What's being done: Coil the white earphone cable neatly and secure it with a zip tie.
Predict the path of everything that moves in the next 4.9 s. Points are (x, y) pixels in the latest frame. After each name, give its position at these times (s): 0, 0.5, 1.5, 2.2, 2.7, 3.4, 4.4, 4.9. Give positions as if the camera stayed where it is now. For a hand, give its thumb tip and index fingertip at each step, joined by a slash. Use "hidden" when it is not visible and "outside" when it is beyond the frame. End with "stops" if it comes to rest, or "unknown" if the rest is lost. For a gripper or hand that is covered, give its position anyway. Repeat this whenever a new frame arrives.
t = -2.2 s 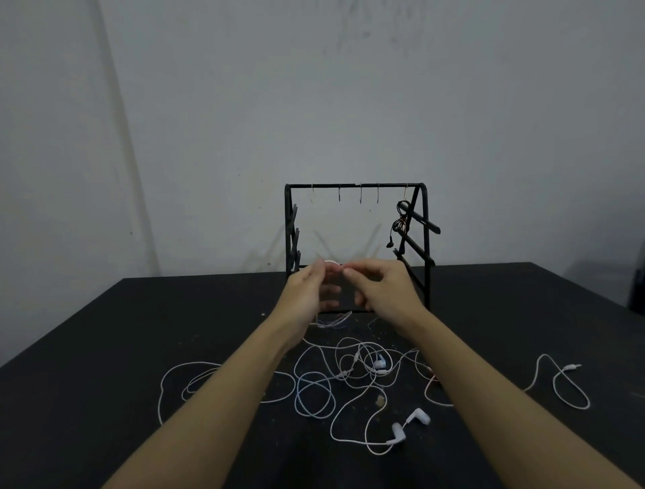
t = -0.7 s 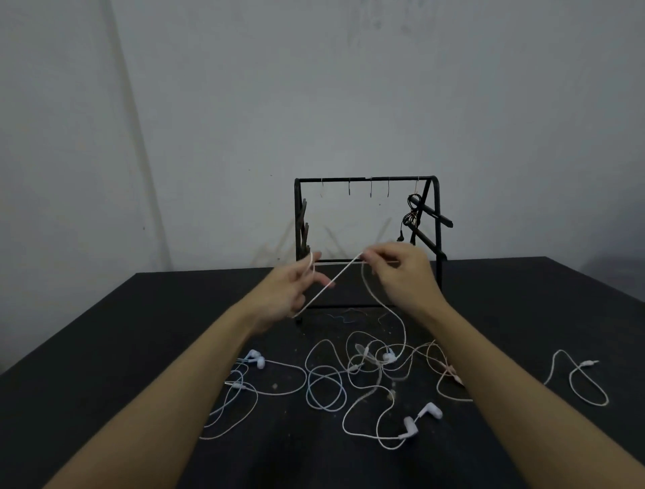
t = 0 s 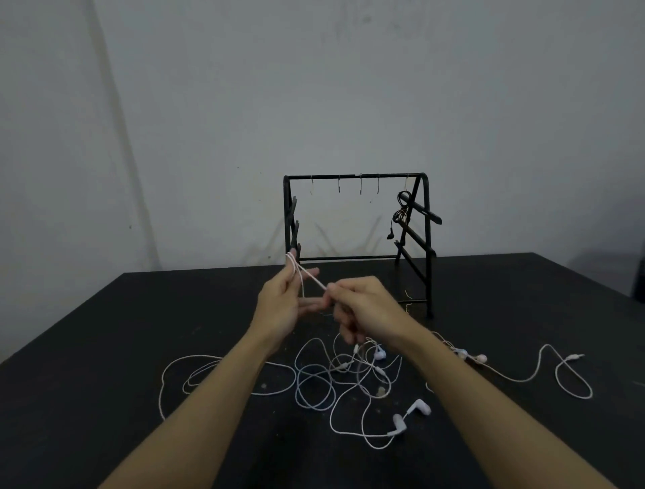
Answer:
white earphones: (322, 292) (321, 333) (295, 308) (315, 320) (274, 299) (309, 309) (326, 289) (335, 286)
left hand: (302, 268)/(300, 247) (303, 299)/(317, 288) (286, 278)/(293, 262) (318, 320)/(336, 304) (267, 284)/(269, 261) (312, 312)/(334, 288) (328, 289)/(345, 274) (336, 290)/(354, 285)
right hand: (327, 285)/(321, 308) (349, 318)/(354, 335) (335, 334)/(343, 352) (334, 308)/(343, 323) (311, 347)/(303, 364) (342, 297)/(345, 322) (311, 294)/(303, 297) (315, 291)/(309, 297)

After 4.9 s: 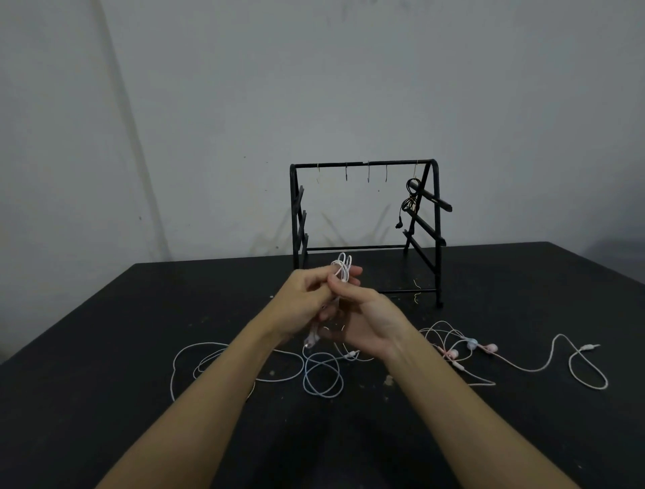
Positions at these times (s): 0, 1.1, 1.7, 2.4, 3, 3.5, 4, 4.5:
white earphones: (343, 274) (361, 276) (355, 287) (354, 277) (351, 274) (332, 281) (303, 265) (326, 284)
left hand: (343, 279)/(362, 273) (350, 287)/(347, 271) (343, 287)/(339, 263) (344, 294)/(344, 266) (342, 290)/(355, 294) (328, 284)/(337, 302) (302, 272)/(314, 290) (323, 291)/(332, 311)
right hand: (322, 279)/(316, 285) (345, 281)/(343, 287) (351, 281)/(345, 287) (341, 284)/(337, 291) (336, 285)/(340, 288) (324, 270)/(333, 280) (304, 309)/(292, 299) (329, 270)/(323, 280)

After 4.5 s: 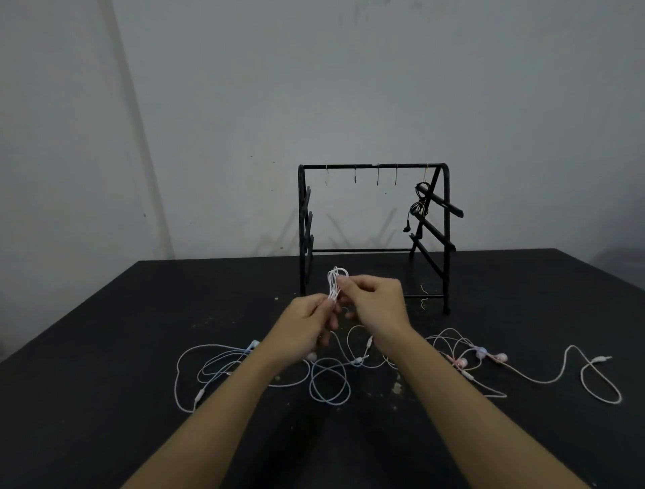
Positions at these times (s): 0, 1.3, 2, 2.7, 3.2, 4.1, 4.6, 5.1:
white earphones: (335, 288) (320, 306) (325, 306) (321, 293) (343, 299) (365, 318) (355, 297) (357, 296)
blue twist tie: hidden (330, 309) (326, 313) (320, 297) (336, 300) (348, 299) (353, 290) (354, 289)
left hand: (332, 296)/(341, 317) (316, 314)/(326, 327) (323, 314)/(333, 332) (325, 304)/(336, 299) (343, 303)/(347, 323) (357, 308)/(367, 309) (359, 295)/(366, 301) (360, 293)/(369, 301)
right hand: (338, 275)/(332, 285) (335, 303)/(334, 304) (331, 316)/(326, 313) (326, 307)/(326, 311) (353, 316)/(334, 297) (351, 304)/(358, 314) (357, 294)/(362, 292) (365, 295)/(357, 279)

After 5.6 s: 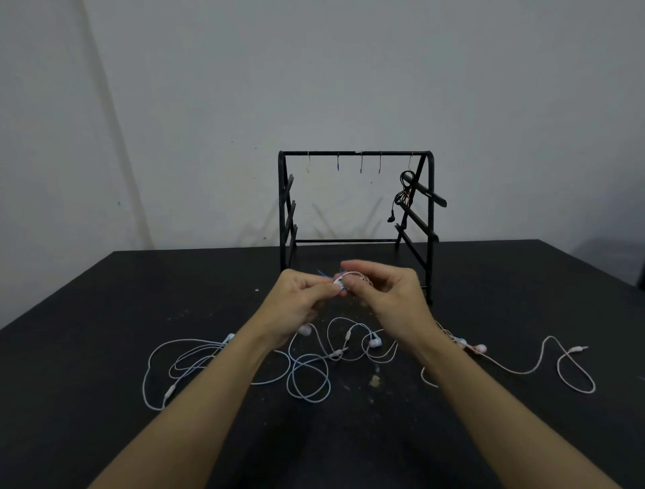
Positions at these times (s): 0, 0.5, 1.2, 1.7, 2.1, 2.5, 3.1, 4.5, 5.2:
white earphones: (340, 283) (338, 285) (332, 292) (339, 308) (345, 294) (348, 276) (350, 284) (368, 303) (356, 259)
blue twist tie: (333, 277) (333, 277) (325, 284) (335, 298) (341, 286) (341, 269) (345, 268) hidden hidden
left hand: (338, 286)/(348, 297) (332, 281)/(345, 291) (331, 290)/(339, 304) (347, 306)/(349, 327) (348, 289)/(358, 301) (341, 276)/(350, 270) (344, 275)/(356, 268) (358, 288)/(342, 291) (361, 259)/(366, 260)
right hand: (344, 279)/(340, 267) (342, 282)/(338, 265) (328, 303)/(315, 292) (340, 311)/(344, 324) (348, 294)/(358, 322) (346, 274)/(358, 303) (346, 275)/(347, 293) (352, 287)/(364, 316) (362, 243)/(358, 252)

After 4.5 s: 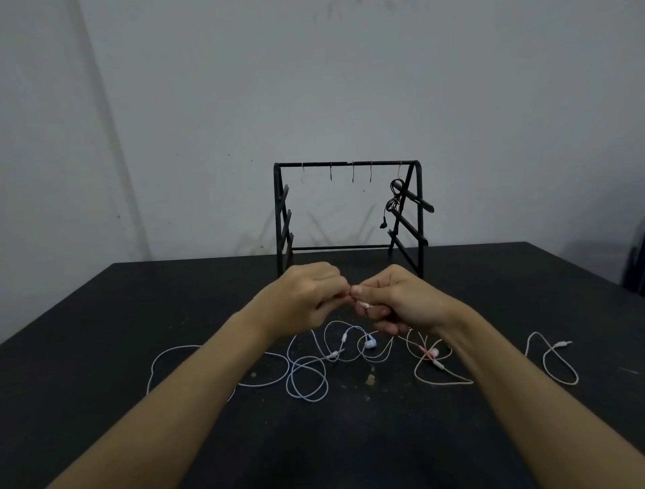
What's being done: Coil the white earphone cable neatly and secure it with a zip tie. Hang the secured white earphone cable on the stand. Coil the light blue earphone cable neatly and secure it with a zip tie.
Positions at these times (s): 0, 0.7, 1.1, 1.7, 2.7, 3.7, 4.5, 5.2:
white earphones: (361, 303) (349, 262) (349, 270) (356, 286) (350, 276) (388, 198) (379, 197) (368, 201)
blue twist tie: hidden hidden hidden (354, 282) (347, 273) (384, 201) (375, 201) hidden
left hand: (352, 290)/(337, 293) (353, 263)/(358, 264) (352, 264)/(356, 254) (353, 253)/(354, 245) (351, 254)/(355, 243) (385, 181)/(383, 179) (373, 183)/(372, 179) (355, 238)/(351, 228)
right hand: (346, 289)/(358, 315) (354, 247)/(350, 256) (362, 232)/(350, 245) (358, 245)/(354, 245) (350, 233)/(345, 237) (395, 152)/(388, 146) (372, 162)/(362, 161) (377, 184)/(369, 165)

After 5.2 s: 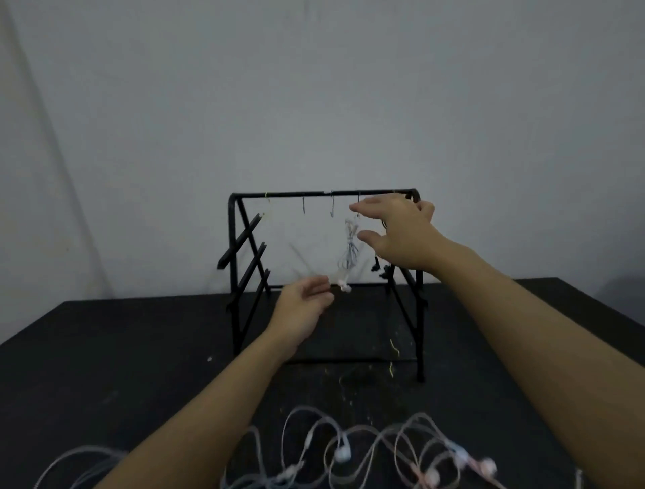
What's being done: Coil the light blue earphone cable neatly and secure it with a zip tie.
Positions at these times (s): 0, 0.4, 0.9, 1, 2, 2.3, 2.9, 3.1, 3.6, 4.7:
light blue earphones: (307, 454) (307, 454) (275, 447) (279, 424) (297, 373) (268, 350) (246, 450) (275, 420) (254, 485) outside
left hand: (331, 295)/(328, 278) (241, 427)/(257, 409) outside/(227, 461) (232, 485)/(245, 445) (227, 374)/(262, 322) (167, 292)/(191, 290) (263, 453)/outside (217, 366)/(263, 326) (264, 385)/(247, 444) (223, 373)/(239, 401)
right hand: (358, 226)/(348, 200) (296, 400)/(286, 374) (238, 444)/(233, 452) (235, 418)/(231, 421) (238, 287)/(226, 332) (286, 370)/(253, 414) (262, 272)/(239, 280) (255, 318)/(237, 319) (232, 338)/(205, 388) (304, 343)/(280, 359)

